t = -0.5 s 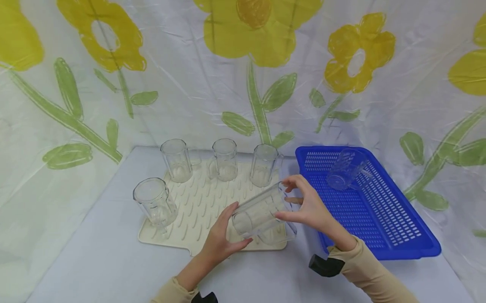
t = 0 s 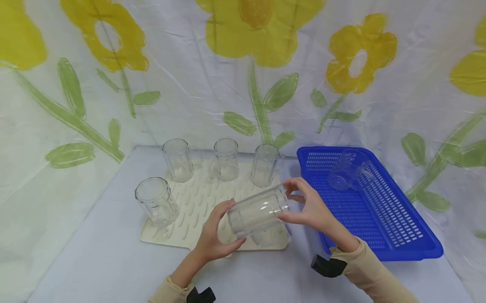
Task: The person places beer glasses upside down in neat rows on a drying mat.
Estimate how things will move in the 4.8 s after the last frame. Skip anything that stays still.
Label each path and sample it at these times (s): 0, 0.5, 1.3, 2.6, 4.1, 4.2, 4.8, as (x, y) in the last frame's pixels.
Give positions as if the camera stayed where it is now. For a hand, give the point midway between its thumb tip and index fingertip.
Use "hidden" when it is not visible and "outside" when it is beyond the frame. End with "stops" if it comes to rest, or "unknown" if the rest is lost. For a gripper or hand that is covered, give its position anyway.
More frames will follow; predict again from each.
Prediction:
clear glass beer mug: (258, 211) (255, 213) (261, 215) (248, 215) (219, 209) stops
left hand: (236, 221) (226, 214) (245, 203) (245, 204) (215, 198) stops
right hand: (277, 200) (277, 211) (269, 228) (252, 228) (255, 237) stops

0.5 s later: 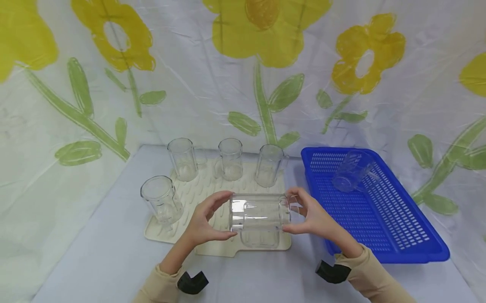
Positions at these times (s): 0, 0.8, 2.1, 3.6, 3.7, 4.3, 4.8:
clear glass beer mug: (260, 213) (266, 215) (252, 214) (223, 208) stops
left hand: (230, 213) (249, 203) (249, 204) (220, 198) stops
right hand: (281, 211) (273, 228) (256, 228) (259, 236) stops

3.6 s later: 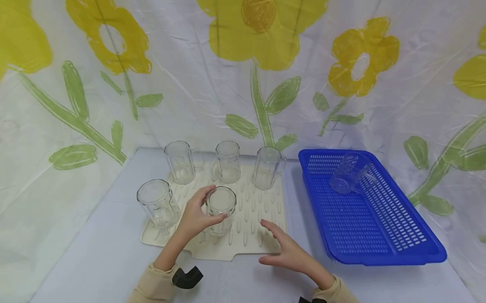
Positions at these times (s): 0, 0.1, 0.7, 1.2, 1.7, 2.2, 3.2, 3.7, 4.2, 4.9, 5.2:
right hand: (257, 239) (257, 240) (258, 241) (259, 241) (265, 229) (320, 170) (365, 142) (359, 154) (355, 159) (355, 165) (353, 167)

